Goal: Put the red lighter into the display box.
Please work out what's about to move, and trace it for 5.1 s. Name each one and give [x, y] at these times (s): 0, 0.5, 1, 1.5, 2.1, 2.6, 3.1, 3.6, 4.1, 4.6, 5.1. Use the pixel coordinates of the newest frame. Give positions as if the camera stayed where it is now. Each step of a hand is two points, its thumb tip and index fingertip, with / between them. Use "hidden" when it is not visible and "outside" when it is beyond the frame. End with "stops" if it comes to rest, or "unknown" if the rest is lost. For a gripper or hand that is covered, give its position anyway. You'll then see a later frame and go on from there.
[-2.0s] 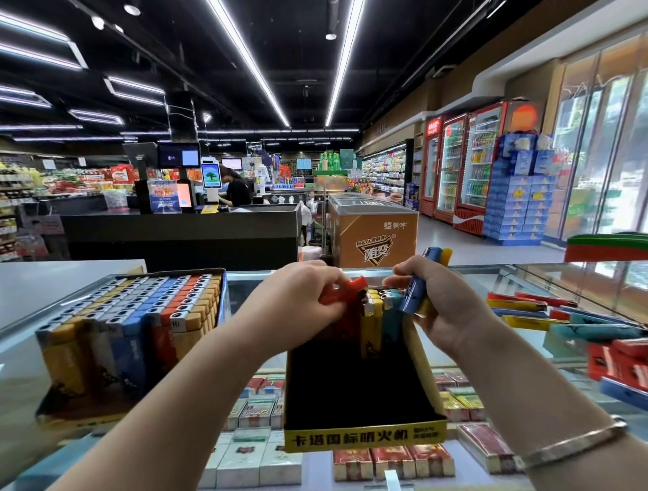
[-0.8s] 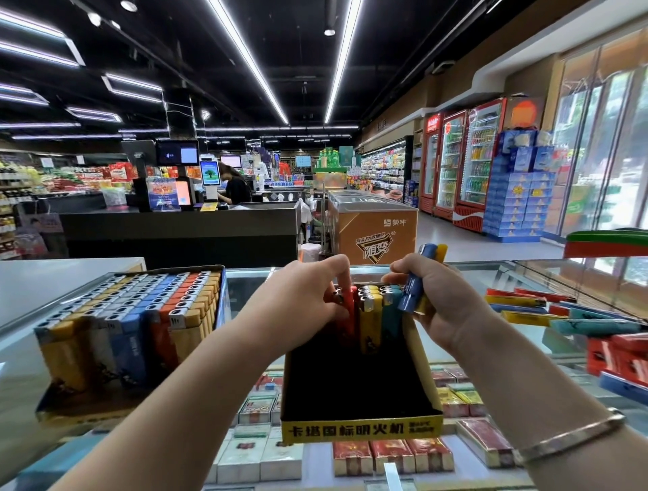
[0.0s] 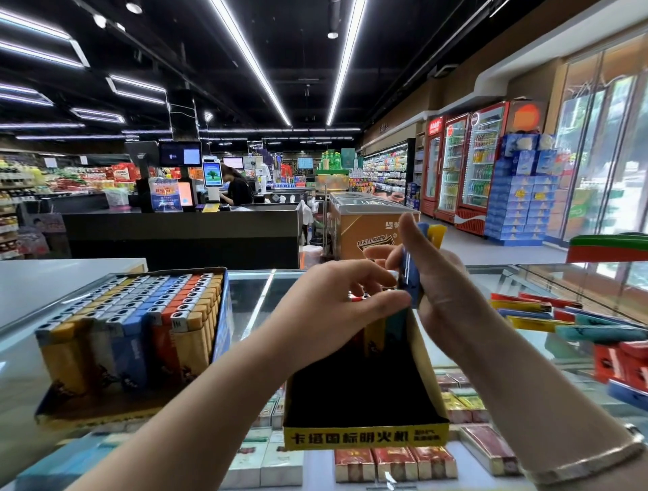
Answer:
blue lighter: [411, 273] [385, 269] [359, 250] [327, 288] [325, 310] [324, 312] [326, 312] [323, 310] [325, 310] [324, 315] [327, 317]
yellow lighter: [433, 243] [421, 266] [434, 283] [429, 285] [428, 287] [428, 287] [428, 286] [428, 285] [428, 286] [418, 284] [417, 277]
left hand: [414, 298]/[405, 289] [393, 300]/[390, 277] [367, 288]/[375, 227] [336, 298]/[340, 272] [330, 294]/[336, 279] [336, 293]/[337, 283] [338, 298]/[337, 289] [332, 292]/[333, 282] [330, 291]/[337, 278] [327, 295]/[337, 286] [330, 293]/[342, 277]
right hand: [398, 221]/[385, 272] [388, 231]/[376, 265] [416, 247]/[396, 274] [408, 250]/[392, 276] [405, 250]/[389, 277] [407, 249]/[391, 276] [406, 248]/[390, 275] [407, 250]/[391, 277] [407, 250]/[391, 279] [385, 274]/[377, 287] [382, 278]/[375, 288]

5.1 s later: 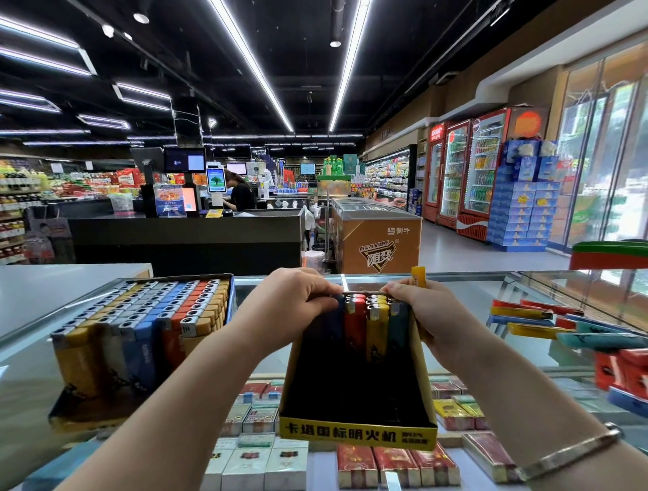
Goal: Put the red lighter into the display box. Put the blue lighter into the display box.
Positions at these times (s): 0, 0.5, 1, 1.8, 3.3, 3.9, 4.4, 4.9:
yellow lighter: [419, 284] [434, 283] [409, 268] [376, 334] [405, 351] stops
yellow and black display box: [358, 376] [360, 377] [358, 378] [358, 378] [381, 373] [392, 376] stops
left hand: [334, 299]/[346, 284] [341, 304]/[348, 302] [405, 299]/[403, 273] [398, 327]/[381, 316] [364, 329]/[395, 300] [365, 314]/[367, 283] [371, 317]/[374, 286] [377, 319]/[375, 287]
right hand: [385, 285]/[378, 295] [425, 242]/[389, 278] [404, 232]/[353, 266] [412, 252]/[376, 293] [417, 258]/[385, 294] [534, 328]/[520, 332] [620, 402]/[625, 392] outside

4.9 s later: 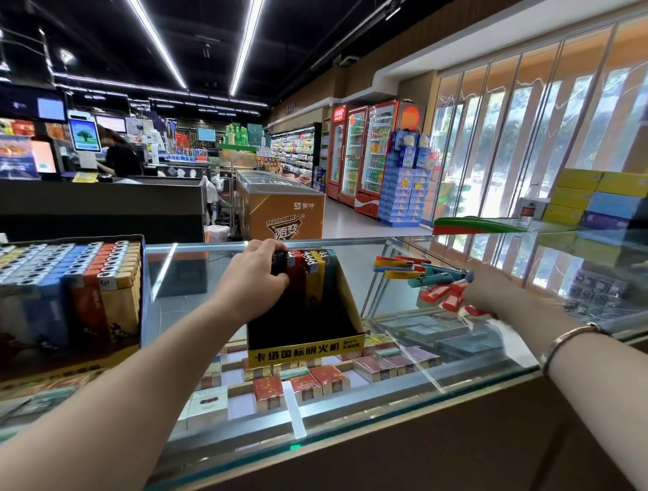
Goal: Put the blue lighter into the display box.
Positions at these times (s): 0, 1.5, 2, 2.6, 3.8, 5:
blue lighter: hidden hidden [467, 318] [341, 268] [300, 219] [258, 277]
red lighter: hidden hidden [441, 304] [333, 245] [330, 240] [325, 256]
red lighter: hidden hidden [448, 306] [348, 244] [347, 237] [340, 244]
yellow and black display box: [302, 311] [302, 311] [302, 311] [284, 323] [286, 315] [286, 315]
left hand: [288, 270]/[286, 245] [287, 272]/[285, 246] [280, 277]/[288, 249] [250, 277]/[274, 261] [288, 210]/[293, 203] [265, 267]/[270, 259]
right hand: [468, 291]/[466, 292] [433, 295]/[448, 291] [415, 295]/[419, 290] [317, 219]/[319, 220] [324, 216]/[328, 208] [316, 232]/[322, 221]

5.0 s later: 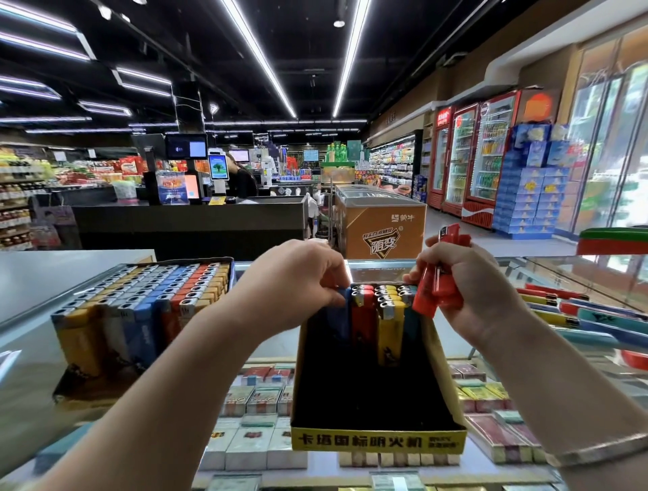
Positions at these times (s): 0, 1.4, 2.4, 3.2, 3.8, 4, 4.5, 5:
red lighter: [426, 290] [397, 267] [355, 292] [362, 312] [365, 320] stops
red lighter: [447, 273] [434, 243] [443, 270] [442, 268] [442, 252] [416, 240] [390, 256] [368, 271]
red lighter: [455, 268] [435, 277] [449, 285] [449, 284] [447, 277] [436, 241] [405, 260] [448, 262]
left hand: [350, 299]/[354, 291] [401, 291]/[400, 280] [375, 289]/[371, 284] [381, 317]/[372, 292] [393, 280]/[393, 264] [389, 244]/[391, 210] [388, 250]/[398, 230] [366, 240]/[361, 235]
right hand: [414, 257]/[422, 243] [404, 231]/[408, 227] [416, 250]/[418, 248] [414, 252]/[414, 249] [414, 232]/[410, 237] [385, 250]/[399, 245] [351, 278]/[369, 257] [423, 213]/[413, 242]

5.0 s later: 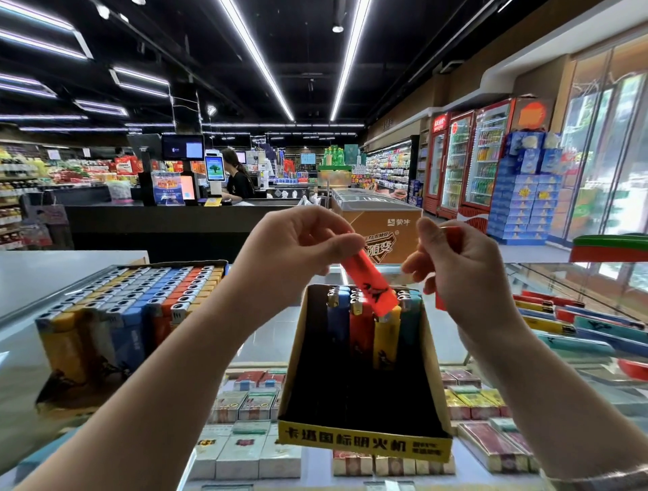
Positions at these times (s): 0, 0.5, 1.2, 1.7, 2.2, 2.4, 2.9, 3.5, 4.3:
red lighter: [367, 277] [360, 332] [361, 333] [361, 332] [363, 338] [363, 338] [363, 338] hidden hidden
red lighter: [447, 268] [439, 287] [438, 288] [441, 289] [413, 274] [393, 284] [354, 270] [360, 332] [362, 337]
left hand: [365, 245]/[360, 240] [376, 309]/[378, 296] [375, 318]/[375, 310] [376, 315]/[377, 307] [403, 275]/[401, 265] [409, 295]/[412, 283] [371, 280]/[376, 247] [366, 324]/[384, 305] [373, 321]/[383, 294]
right hand: [422, 219]/[412, 247] [419, 241]/[411, 261] [416, 240]/[409, 262] [422, 241]/[412, 265] [431, 213]/[378, 243] [410, 224]/[354, 246] [373, 282]/[370, 296] stops

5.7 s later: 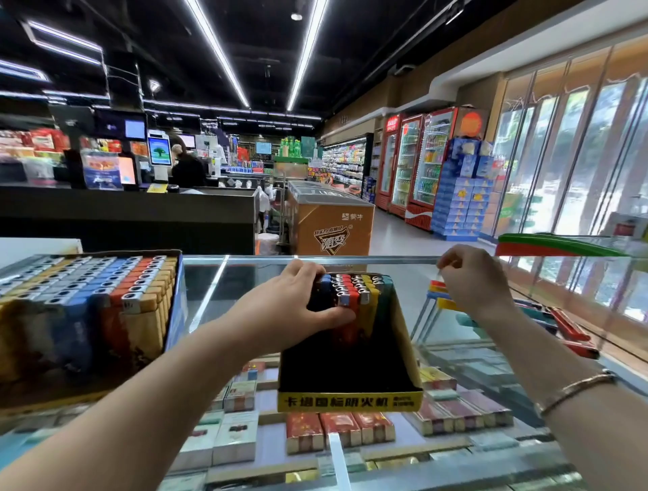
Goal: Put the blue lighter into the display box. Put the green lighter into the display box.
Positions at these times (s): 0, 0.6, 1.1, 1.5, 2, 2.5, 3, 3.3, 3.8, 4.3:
blue lighter: hidden hidden hidden hidden [456, 321] [404, 271] [375, 269] [355, 268] [308, 292] [316, 304]
green and yellow lighters: [458, 312] [435, 300] [444, 300] [434, 289] [440, 293] [426, 263] [403, 261] [398, 263] [409, 271] [406, 273]
left hand: [357, 314]/[331, 272] [357, 313]/[331, 266] [358, 313]/[333, 266] [357, 313]/[333, 266] [357, 311]/[333, 265] [359, 316]/[338, 277] [384, 264]/[379, 278] [382, 285]/[369, 270] [334, 281]/[335, 256] [327, 296]/[332, 283]
right hand: [449, 267]/[435, 266] [440, 304]/[433, 300] [454, 307]/[451, 306] [438, 292]/[434, 289] [421, 307]/[437, 301] [398, 249]/[390, 242] [376, 232]/[364, 228] [377, 234]/[354, 223] [388, 244]/[387, 253] [381, 246]/[379, 258]

